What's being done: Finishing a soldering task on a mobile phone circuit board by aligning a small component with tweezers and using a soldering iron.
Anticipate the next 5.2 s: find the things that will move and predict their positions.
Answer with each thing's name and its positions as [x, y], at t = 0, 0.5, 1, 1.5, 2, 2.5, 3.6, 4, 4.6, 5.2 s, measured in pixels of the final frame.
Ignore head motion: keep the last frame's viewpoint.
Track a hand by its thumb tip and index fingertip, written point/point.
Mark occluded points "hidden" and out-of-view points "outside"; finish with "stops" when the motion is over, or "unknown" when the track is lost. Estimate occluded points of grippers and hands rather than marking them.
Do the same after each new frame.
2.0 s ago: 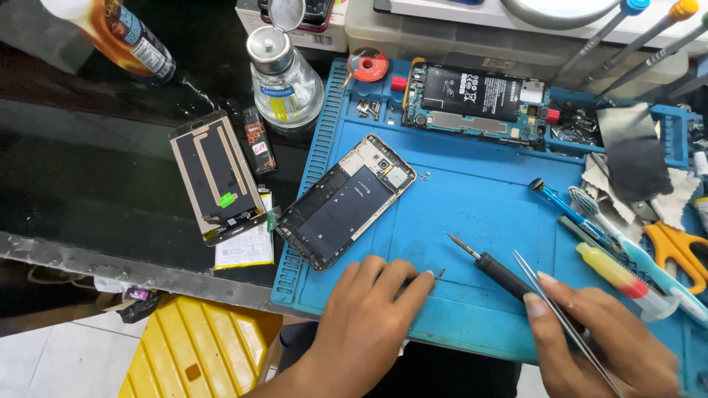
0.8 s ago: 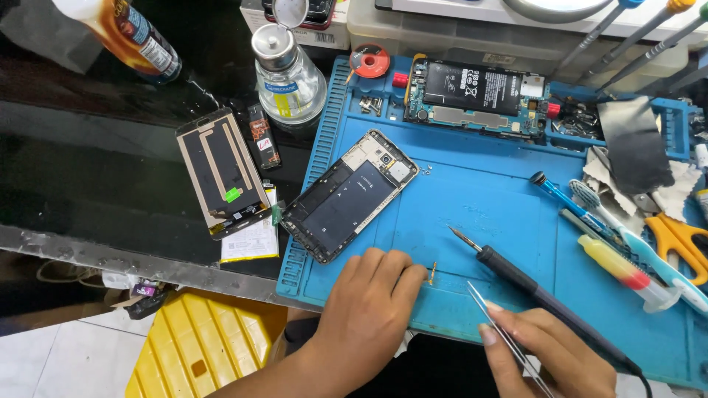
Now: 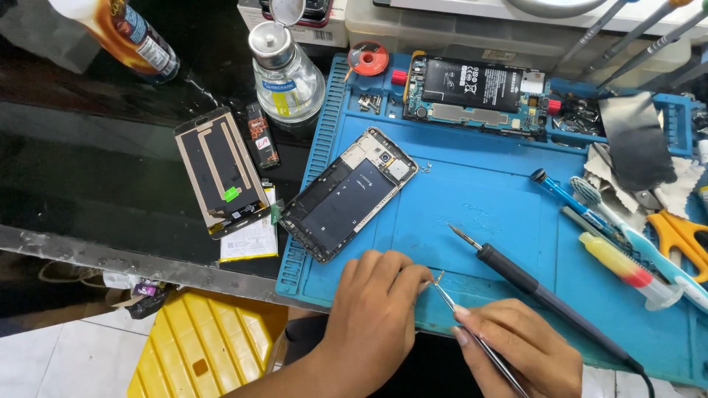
metal tweezers: [480, 341] [494, 341] [502, 342] [511, 352] [514, 348] [510, 346] [515, 346] [519, 344] [510, 340] [492, 336]
small orange flex cable: [438, 277] [439, 282] [437, 281] [465, 307] [463, 302] [462, 301] [461, 300] [464, 299] stops
left hand: [414, 280]/[426, 281] [432, 288]/[432, 277] [427, 282]/[428, 281] [456, 324]/[458, 316] [456, 319]/[460, 313] [463, 315]/[455, 308] [460, 314]/[456, 305] [458, 313]/[457, 304] [459, 307]/[458, 303] [461, 315]/[457, 305]
right hand: [453, 329]/[461, 316] [462, 323]/[468, 309] [468, 324]/[473, 305] [474, 331]/[468, 312] [471, 324]/[475, 307] [473, 318]/[471, 298] [475, 310]/[470, 295] [477, 318]/[467, 298] [481, 308]/[475, 293] [476, 303]/[483, 309]

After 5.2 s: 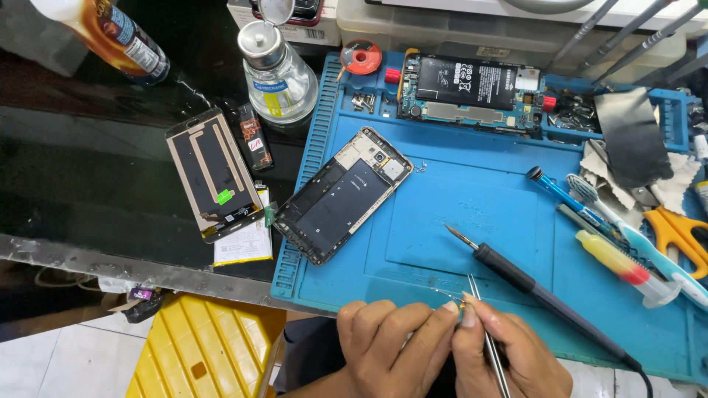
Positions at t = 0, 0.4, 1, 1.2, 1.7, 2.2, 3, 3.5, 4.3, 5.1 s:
metal tweezers: [489, 337] [496, 336] [548, 330] [598, 322] [590, 312] [653, 326] [570, 327] [528, 336] [520, 330] [515, 327]
small orange flex cable: [461, 306] [461, 315] [435, 292] [424, 280] [425, 274] [435, 289] [459, 319] [464, 320] [471, 322] [467, 315]
thin metal strip: [446, 294] [460, 294] [505, 268] [544, 251] stops
left hand: [457, 318]/[452, 308] [451, 320]/[451, 318] [432, 306]/[431, 298] [411, 286]/[415, 283] [409, 275]/[418, 273] [419, 280]/[438, 284] [433, 310]/[455, 315] [444, 324]/[456, 320] [458, 333]/[464, 327] [445, 326]/[455, 321]
right hand: [472, 304]/[480, 311] [482, 302]/[484, 297] [527, 285]/[538, 276] [566, 266]/[573, 252] [555, 274]/[571, 264] [611, 277]/[627, 264] [527, 332]/[514, 303] [480, 349]/[483, 328] [480, 327]/[480, 310] [473, 313]/[477, 304]

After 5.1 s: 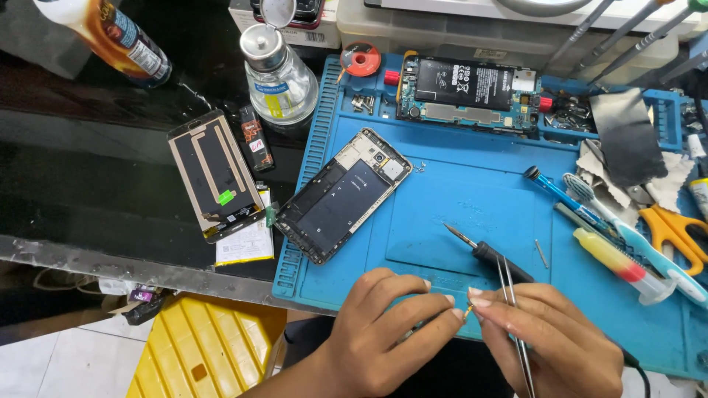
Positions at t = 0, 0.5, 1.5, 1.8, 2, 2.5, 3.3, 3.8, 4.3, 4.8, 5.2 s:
metal tweezers: [515, 323] [517, 318] [562, 286] [558, 281] [558, 279] [553, 270] [500, 270] [505, 267] [516, 285] [512, 295] [510, 296]
small orange flex cable: [468, 311] [452, 287] [453, 232] [453, 228] stops
left hand: [447, 321]/[457, 317] [443, 298]/[444, 297] [451, 248]/[438, 248] [447, 250]/[436, 252] [441, 254]/[439, 246] [449, 242]/[443, 241] [446, 240]/[438, 244] [440, 239]/[441, 242] [442, 238]/[438, 244] stops
right hand: [474, 309]/[477, 300] [476, 297]/[492, 277] [528, 256]/[538, 232] [521, 252]/[536, 237] [519, 252]/[531, 234] [519, 248]/[536, 239] [477, 254]/[488, 254] [478, 253]/[492, 248] [488, 257]/[500, 261] [481, 271]/[496, 278] [479, 273]/[492, 279]

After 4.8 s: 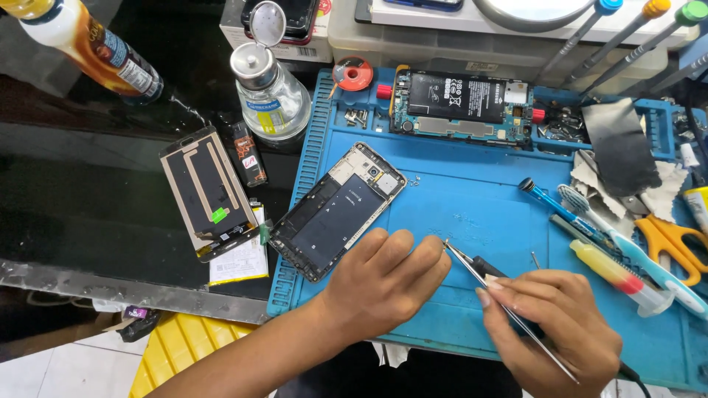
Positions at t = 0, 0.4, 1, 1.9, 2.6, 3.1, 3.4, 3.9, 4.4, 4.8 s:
metal tweezers: [511, 313] [509, 313] [511, 314] [516, 310] [519, 312] [523, 312] stops
left hand: [438, 256]/[432, 262] [437, 259]/[432, 262] [442, 258]/[435, 261] [429, 254]/[428, 263] [424, 246]/[426, 261] [429, 246]/[426, 260] [429, 247]/[426, 261] [436, 253]/[430, 256] stops
right hand: [480, 287]/[494, 295] [477, 289]/[491, 297] [481, 287]/[494, 293] [483, 286]/[494, 282] [487, 287]/[498, 282] [492, 288]/[503, 285] stops

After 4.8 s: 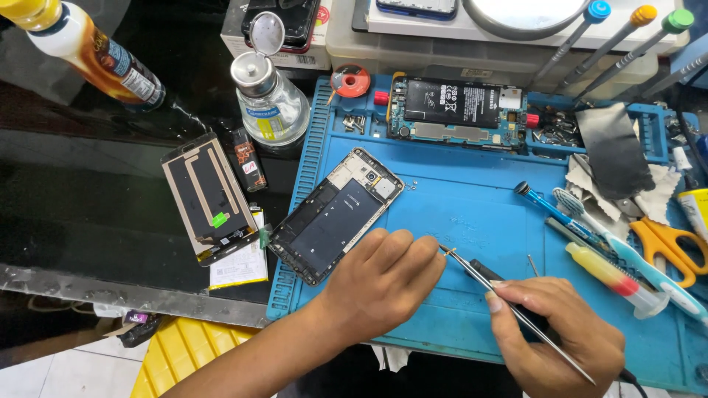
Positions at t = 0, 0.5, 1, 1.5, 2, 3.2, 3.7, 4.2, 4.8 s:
left hand: [432, 256]/[425, 266] [426, 260]/[433, 250] [416, 248]/[414, 214] [437, 235]/[402, 175] [437, 238]/[409, 184] [433, 243]/[417, 213] [432, 243]/[417, 216] stops

